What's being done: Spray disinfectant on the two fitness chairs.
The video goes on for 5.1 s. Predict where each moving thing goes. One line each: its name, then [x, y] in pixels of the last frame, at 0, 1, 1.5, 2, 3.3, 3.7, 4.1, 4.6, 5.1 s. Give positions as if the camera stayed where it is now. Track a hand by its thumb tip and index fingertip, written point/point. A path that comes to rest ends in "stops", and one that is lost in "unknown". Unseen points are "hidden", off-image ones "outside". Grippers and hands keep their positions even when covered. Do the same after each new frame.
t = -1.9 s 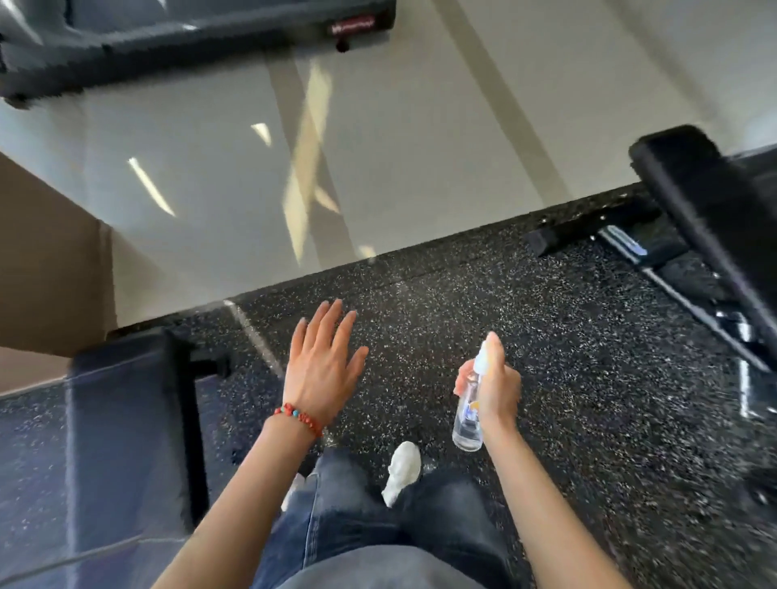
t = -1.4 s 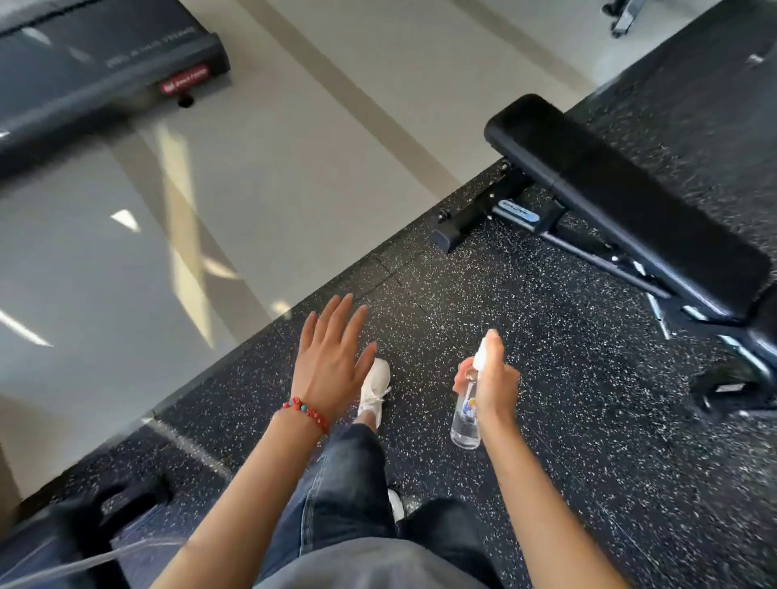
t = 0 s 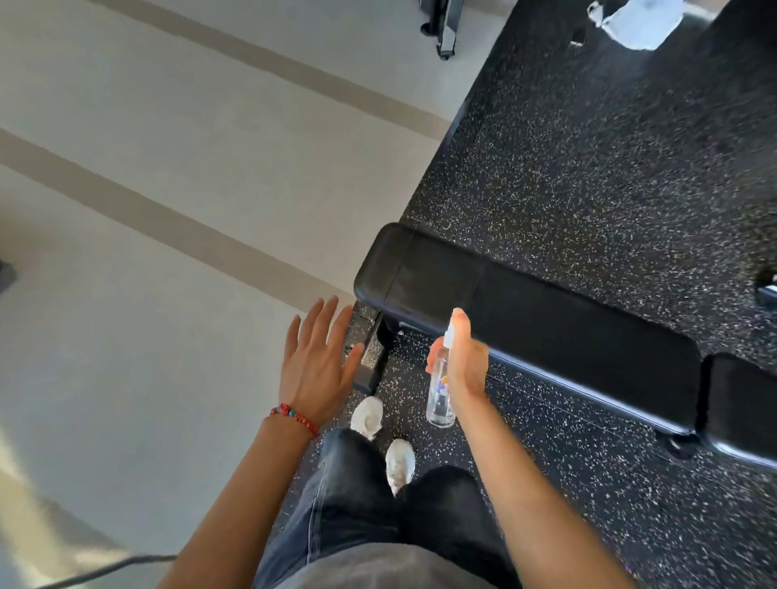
clear spray bottle: [442, 386] [551, 388] [742, 478] outside outside outside outside outside outside
left hand: [362, 339]/[347, 310] [490, 291]/[473, 274] [675, 355]/[637, 326] outside outside outside outside outside outside
right hand: [452, 313]/[432, 354] [577, 336]/[546, 363] [770, 419]/[734, 446] outside outside outside outside outside outside

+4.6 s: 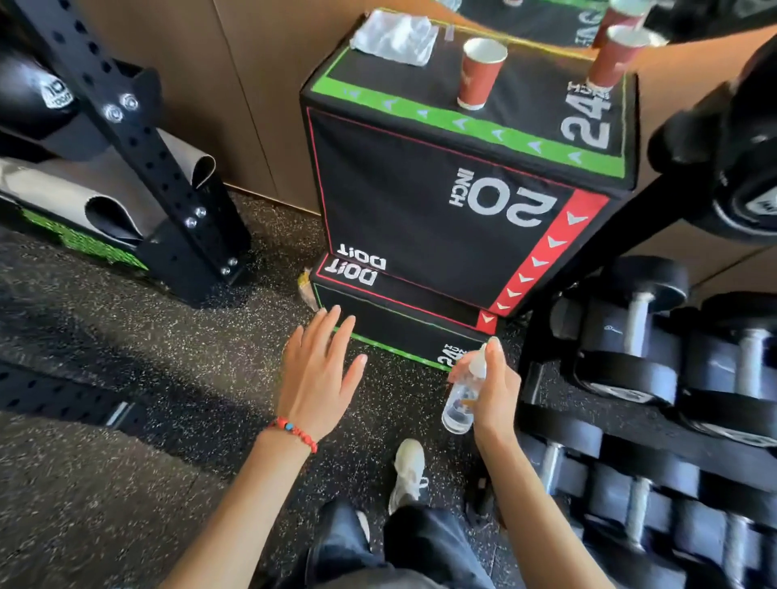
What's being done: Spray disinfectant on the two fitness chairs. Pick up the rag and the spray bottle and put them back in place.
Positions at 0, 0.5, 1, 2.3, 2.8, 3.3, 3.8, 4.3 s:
clear spray bottle: [464, 395] [529, 324] [611, 466] outside hidden hidden outside outside
left hand: [360, 350]/[346, 325] [451, 277]/[437, 262] [554, 353]/[556, 335] outside outside outside outside outside
right hand: [489, 340]/[452, 372] [557, 280]/[519, 308] [675, 453]/[615, 440] outside unknown

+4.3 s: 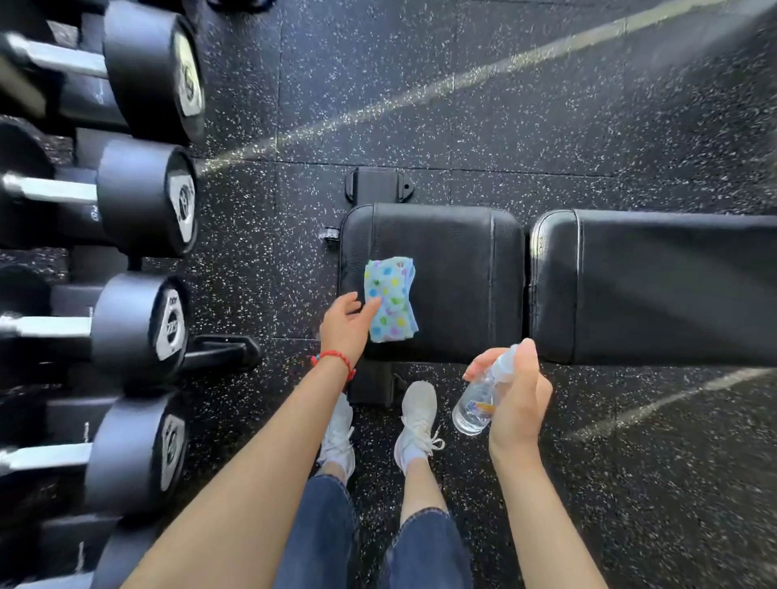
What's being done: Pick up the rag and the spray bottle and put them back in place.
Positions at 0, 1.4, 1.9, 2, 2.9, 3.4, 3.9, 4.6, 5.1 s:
clear spray bottle: [483, 395] [486, 421] [460, 503] [452, 520] outside hidden hidden hidden hidden
blue polka-dot rag: [391, 299] [406, 322] [304, 417] [277, 450] outside outside outside outside outside
left hand: [378, 298]/[358, 294] [408, 315]/[403, 310] [308, 404]/[299, 390] [281, 430]/[273, 417] outside outside outside outside outside
right hand: [519, 343]/[471, 370] [526, 370]/[478, 394] [512, 429]/[440, 464] [507, 439]/[430, 483] outside unknown

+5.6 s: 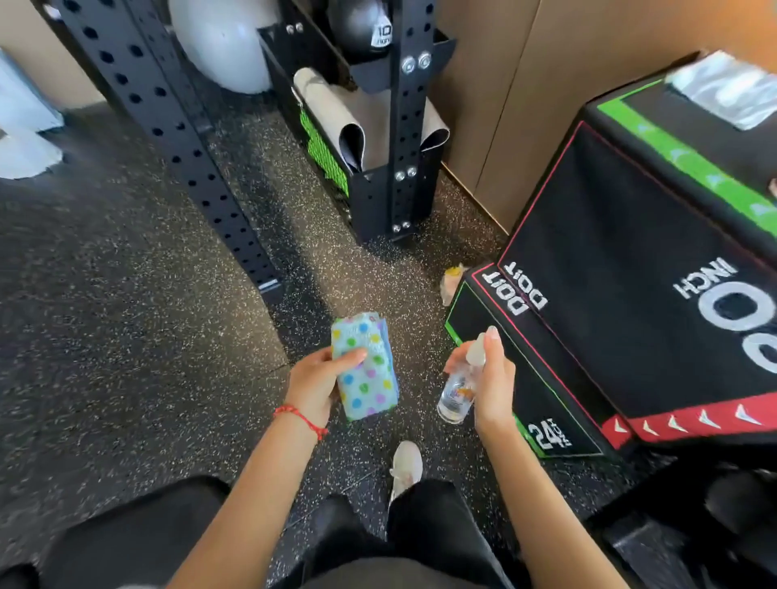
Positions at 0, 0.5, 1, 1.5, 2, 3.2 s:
clear spray bottle: [461, 384] [543, 268] [653, 173] [771, 95] [766, 102] [758, 111]
blue polka-dot rag: [365, 366] [468, 245] [580, 146] [670, 107] [685, 112] [677, 115]
left hand: [366, 356]/[360, 350] [473, 235]/[470, 231] [585, 140]/[584, 139] [681, 100]/[673, 102] [693, 107]/[687, 107] [684, 98]/[682, 86]
right hand: [486, 329]/[450, 362] [575, 222]/[535, 250] [718, 135]/[659, 156] outside outside/[771, 89] outside/[776, 102]

